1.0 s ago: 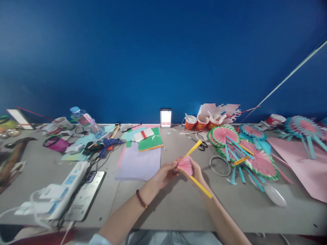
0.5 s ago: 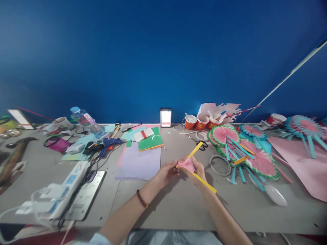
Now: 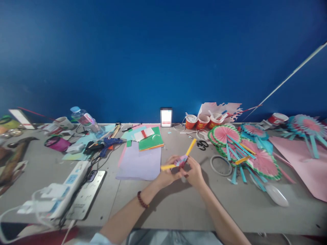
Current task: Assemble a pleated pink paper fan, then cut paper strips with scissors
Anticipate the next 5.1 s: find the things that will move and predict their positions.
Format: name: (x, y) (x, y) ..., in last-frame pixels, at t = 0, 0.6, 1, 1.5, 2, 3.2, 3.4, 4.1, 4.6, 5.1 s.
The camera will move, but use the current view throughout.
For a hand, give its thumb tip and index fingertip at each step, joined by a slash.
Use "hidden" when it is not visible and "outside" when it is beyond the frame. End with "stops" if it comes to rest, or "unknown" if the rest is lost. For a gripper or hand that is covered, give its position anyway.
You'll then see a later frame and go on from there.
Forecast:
pink and blue pleated paper fan with yellow handles: (181, 161) (176, 152) (167, 146) (170, 149) (173, 151) (176, 156) (185, 157) (247, 146) (242, 145) (242, 144)
left hand: (185, 171)/(184, 159) (169, 152)/(172, 156) (161, 147)/(157, 142) (170, 157)/(169, 148) (177, 168)/(179, 155) (161, 149)/(164, 144) (166, 155)/(170, 150) (184, 176)/(190, 171) (185, 176)/(189, 174) (183, 168)/(184, 175)
right hand: (180, 165)/(181, 167) (187, 156)/(185, 157) (191, 157)/(191, 155) (178, 168)/(174, 167) (180, 169)/(177, 167) (185, 158)/(183, 154) (195, 158)/(195, 153) (247, 135)/(241, 130) (243, 124)/(240, 127) (179, 149)/(177, 148)

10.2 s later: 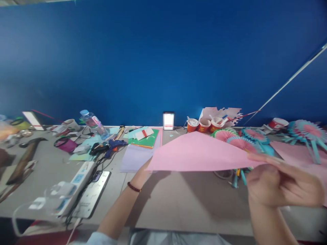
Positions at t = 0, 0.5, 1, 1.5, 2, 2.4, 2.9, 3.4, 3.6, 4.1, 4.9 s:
pink paper sheet: hidden (181, 172) (181, 180) (180, 166) (174, 155) (182, 151) (179, 159) (183, 161) stops

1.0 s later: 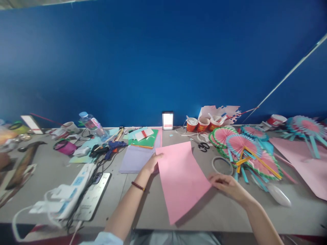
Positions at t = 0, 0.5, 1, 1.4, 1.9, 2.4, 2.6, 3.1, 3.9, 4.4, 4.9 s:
pink paper sheet: (182, 178) (180, 164) (174, 154) (182, 150) (179, 157) (183, 159) (183, 159) (182, 160) stops
left hand: (166, 154)/(169, 152) (166, 157)/(168, 158) (154, 143)/(159, 142) (178, 139)/(182, 134) (180, 140)/(181, 139) (183, 143)/(183, 142) stops
right hand: (213, 183)/(213, 186) (196, 145)/(195, 144) (188, 135)/(186, 130) (182, 135)/(180, 132) (184, 136)/(182, 136) (188, 140)/(185, 139) (189, 141)/(186, 139) (189, 142)/(186, 140) (189, 142)/(187, 142) (188, 141)/(187, 142) (187, 140)/(186, 140)

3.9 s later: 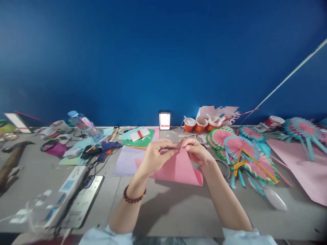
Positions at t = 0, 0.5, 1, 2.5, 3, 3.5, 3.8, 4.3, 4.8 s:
pink paper sheet: (177, 168) (176, 169) (174, 167) (184, 152) (179, 158) (179, 162) (179, 161) (179, 161) (176, 162)
left hand: (179, 150)/(182, 148) (178, 151)/(182, 149) (177, 149)/(179, 148) (161, 142)/(163, 141) (161, 147)/(163, 147) (160, 151)/(164, 152) stops
right hand: (185, 149)/(184, 147) (184, 148)/(183, 148) (183, 145)/(182, 145) (207, 131)/(207, 132) (191, 141)/(191, 142) (191, 147)/(190, 149) (190, 147)/(190, 148) (189, 147)/(188, 147) (172, 151)/(180, 147)

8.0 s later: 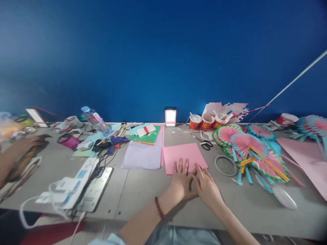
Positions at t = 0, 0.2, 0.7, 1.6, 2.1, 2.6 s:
left hand: (200, 192)/(197, 165) (201, 191)/(199, 166) (201, 192)/(198, 168) (196, 190)/(189, 165) (178, 192)/(175, 171) (179, 184)/(176, 173)
right hand: (194, 177)/(193, 165) (198, 178)/(197, 166) (205, 180)/(203, 168) (200, 181)/(195, 169) stops

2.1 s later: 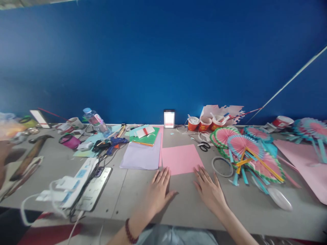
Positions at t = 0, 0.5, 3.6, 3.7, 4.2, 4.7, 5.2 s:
left hand: (175, 192)/(172, 171) (176, 183)/(174, 173) unknown

